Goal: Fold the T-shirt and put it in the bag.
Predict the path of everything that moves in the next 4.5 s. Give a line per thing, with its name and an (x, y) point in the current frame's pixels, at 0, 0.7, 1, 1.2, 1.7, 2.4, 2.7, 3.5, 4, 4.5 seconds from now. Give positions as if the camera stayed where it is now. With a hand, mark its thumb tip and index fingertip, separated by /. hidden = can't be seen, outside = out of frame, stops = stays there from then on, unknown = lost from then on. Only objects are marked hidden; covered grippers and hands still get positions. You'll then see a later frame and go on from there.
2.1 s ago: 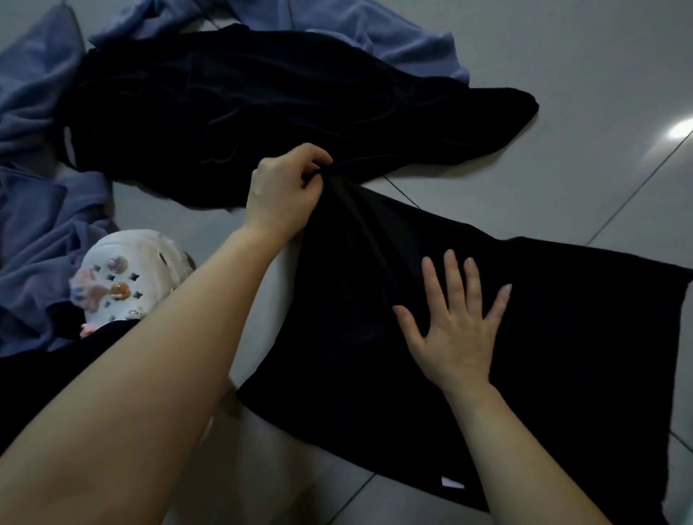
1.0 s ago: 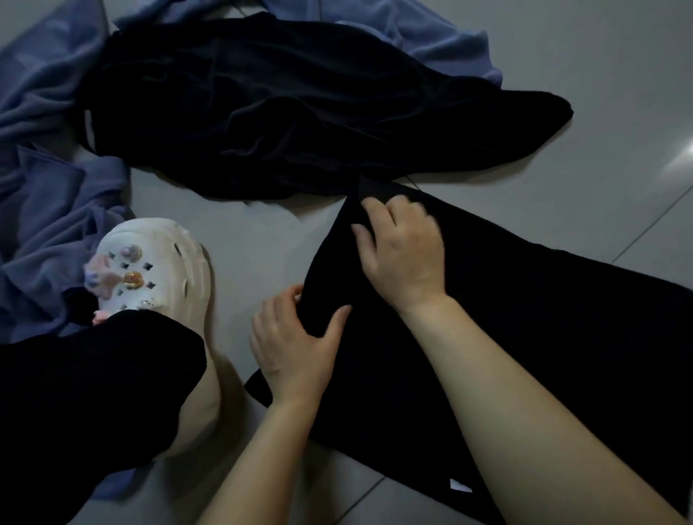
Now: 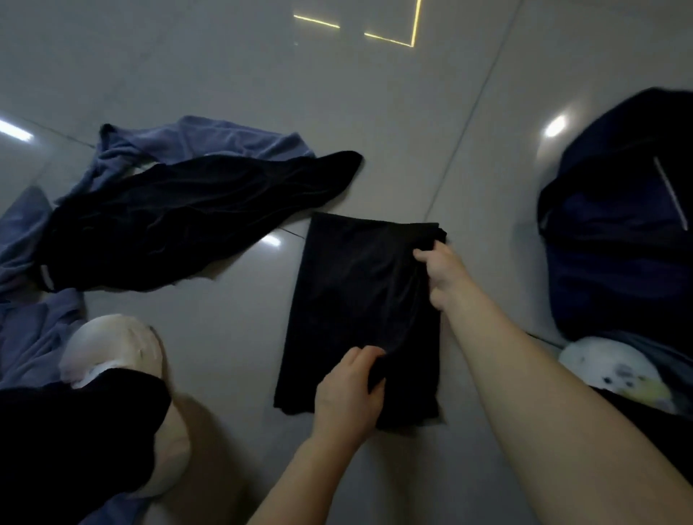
black T-shirt: (363, 319) (369, 312) (378, 309) (378, 309) (375, 341) (381, 382) (387, 346) (388, 335) stops
left hand: (385, 372)/(385, 347) (366, 349)/(351, 318) (329, 368)/(306, 341) (300, 374)/(288, 357) (294, 398)/(284, 396) (299, 338)/(290, 331) (325, 277)/(318, 280) (373, 332)/(350, 292) (346, 311)/(338, 273) (615, 244)/(613, 223)
right hand: (412, 254)/(406, 240) (406, 241)/(411, 223) (419, 267)/(433, 235) (450, 320)/(460, 319) (430, 422)/(435, 436) (469, 408)/(458, 414) (473, 316)/(456, 319) (398, 340)/(418, 306) (411, 334)/(413, 282) outside/(663, 215)

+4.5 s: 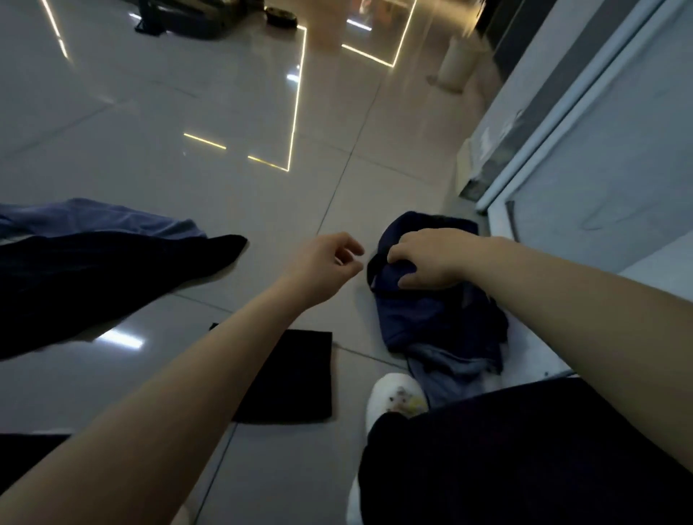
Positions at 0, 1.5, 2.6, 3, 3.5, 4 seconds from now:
black T-shirt: (287, 377) (287, 377) (256, 371) (240, 333) (267, 334) (267, 330)
navy duffel bag: (435, 298) (403, 309) (402, 301) stops
left hand: (361, 261)/(362, 254) (375, 320)/(374, 288) (231, 350)/(212, 355) (214, 308)/(203, 307) (258, 340)/(253, 319) (275, 337)/(253, 306)
right hand: (396, 280)/(387, 256) (403, 319)/(412, 323) (262, 381)/(265, 331) (261, 341)/(271, 310) (291, 339)/(292, 320) (280, 333)/(273, 307)

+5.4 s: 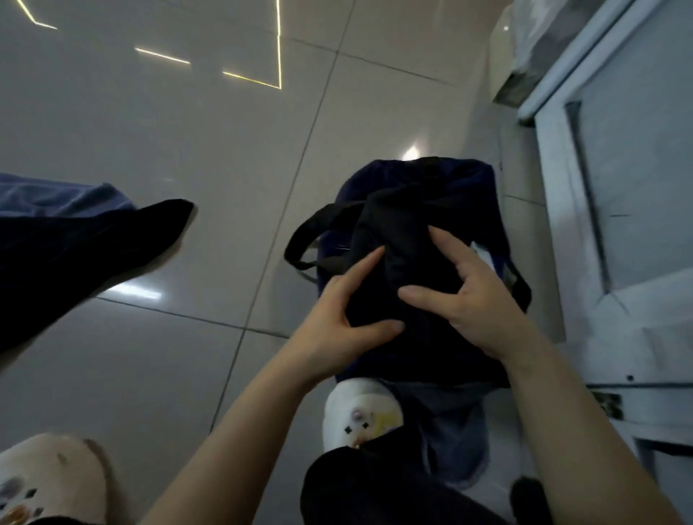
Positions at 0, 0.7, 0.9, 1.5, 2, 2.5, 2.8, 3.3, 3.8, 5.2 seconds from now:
black T-shirt: (406, 254) (389, 282) (380, 285) (353, 290) (327, 299) (367, 290) (416, 312) (367, 296) (354, 319) (411, 317)
navy duffel bag: (417, 271) (414, 270) (413, 272) (394, 276) (372, 287) (382, 283) (381, 285) (380, 287) (375, 285) (394, 283)
left hand: (406, 327)/(386, 248) (375, 299)/(346, 287) (350, 310)/(342, 283) (317, 329)/(309, 275) (271, 344)/(272, 282) (332, 336)/(325, 265) (369, 333)/(366, 291) (363, 322)/(361, 314) (333, 333)/(327, 329) (401, 390)/(395, 349)
right hand: (398, 287)/(408, 220) (397, 305)/(384, 277) (379, 306)/(366, 281) (358, 313)/(346, 291) (319, 325)/(315, 293) (355, 345)/(323, 291) (426, 330)/(450, 278) (395, 320)/(399, 280) (394, 342)/(428, 326) (463, 343)/(471, 332)

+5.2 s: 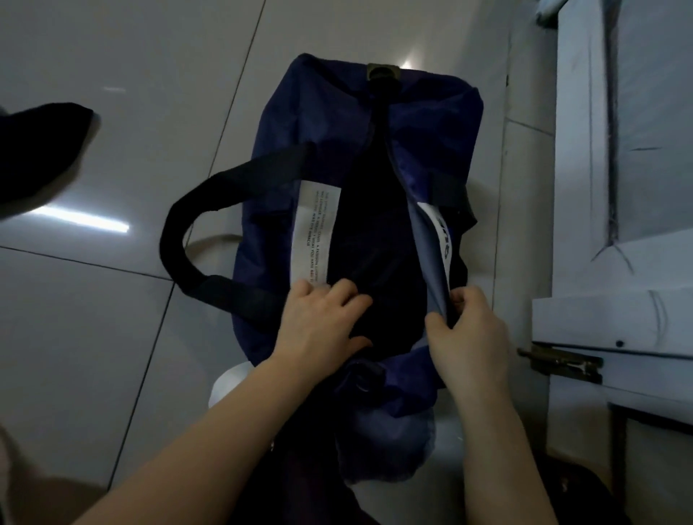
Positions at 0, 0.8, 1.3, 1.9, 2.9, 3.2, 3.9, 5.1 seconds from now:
black T-shirt: (379, 271) (390, 291) (392, 273) (384, 260) hidden hidden hidden hidden
black garment with small white label: (38, 146) (38, 146) (38, 146) (38, 146) (38, 146) (38, 146) outside outside
navy duffel bag: (363, 227) (363, 242) (364, 236) (373, 234) (381, 231) stops
left hand: (361, 353)/(358, 307) (373, 336)/(383, 330) (392, 346)/(418, 298) (351, 290)/(325, 226) outside unknown
right hand: (438, 305)/(448, 291) (450, 308)/(456, 295) (458, 295)/(472, 265) (418, 287)/(431, 272) (38, 325)/(67, 235) unknown

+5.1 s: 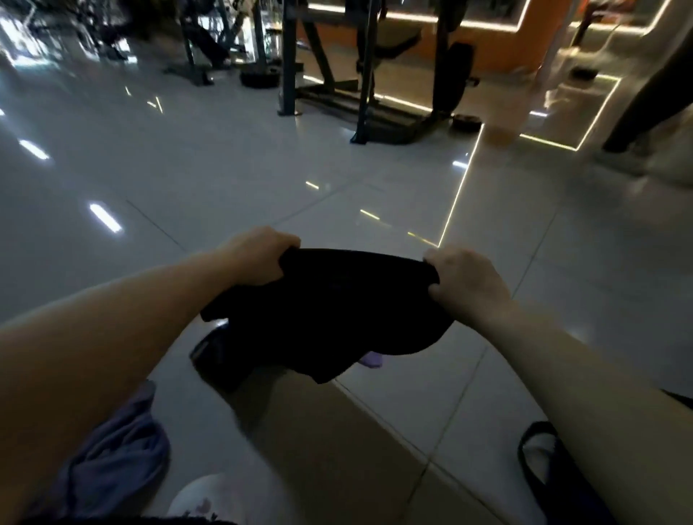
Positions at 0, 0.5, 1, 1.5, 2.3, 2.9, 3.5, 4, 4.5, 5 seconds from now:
black garment with small white label: (325, 308) (400, 351) (385, 373) (398, 369) (435, 398) (401, 348) (485, 383) (390, 363) (431, 311) (504, 396)
left hand: (291, 262)/(295, 257) (266, 211)/(306, 188) (297, 218)/(325, 197) (341, 291)/(366, 227) (555, 246)/(588, 233) (433, 159)/(439, 126) (517, 228)/(528, 232) (492, 157)/(519, 147) (370, 154)/(374, 156) (522, 233)/(520, 234)
right hand: (432, 277)/(428, 267) outside outside/(689, 299) (675, 265)/(662, 251) (583, 251)/(534, 252) (533, 251)/(519, 256) (557, 210)/(544, 214) (467, 317)/(451, 313) (549, 229)/(531, 238) (535, 220)/(534, 214)

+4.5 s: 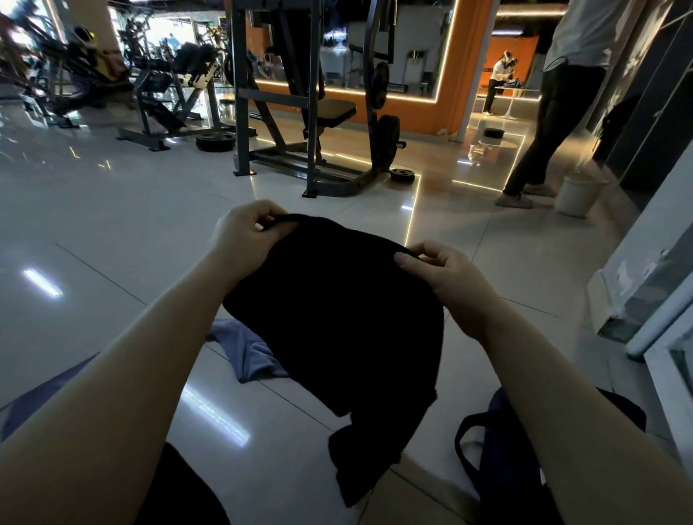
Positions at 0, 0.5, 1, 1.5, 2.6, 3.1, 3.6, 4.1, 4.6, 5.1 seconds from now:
black garment with small white label: (357, 325) (414, 381) (343, 313) (349, 329) (349, 349) (392, 368) (354, 344) (390, 371) (382, 352) (378, 363)
left hand: (294, 219)/(297, 220) (387, 261)/(388, 262) (336, 204)/(341, 207) (272, 238)/(271, 240) (329, 260)/(329, 243) (395, 258)/(401, 241) (325, 227)/(324, 217) (401, 263)/(406, 245) (407, 242)/(418, 239) (411, 262)/(426, 256)
right hand: (397, 257)/(391, 263) (392, 252)/(394, 249) (427, 278)/(426, 283) (434, 263)/(421, 255) (429, 259)/(431, 260) (400, 248)/(397, 244) (404, 264)/(401, 266) (399, 247)/(399, 255) (435, 242)/(415, 229) (439, 272)/(423, 263)

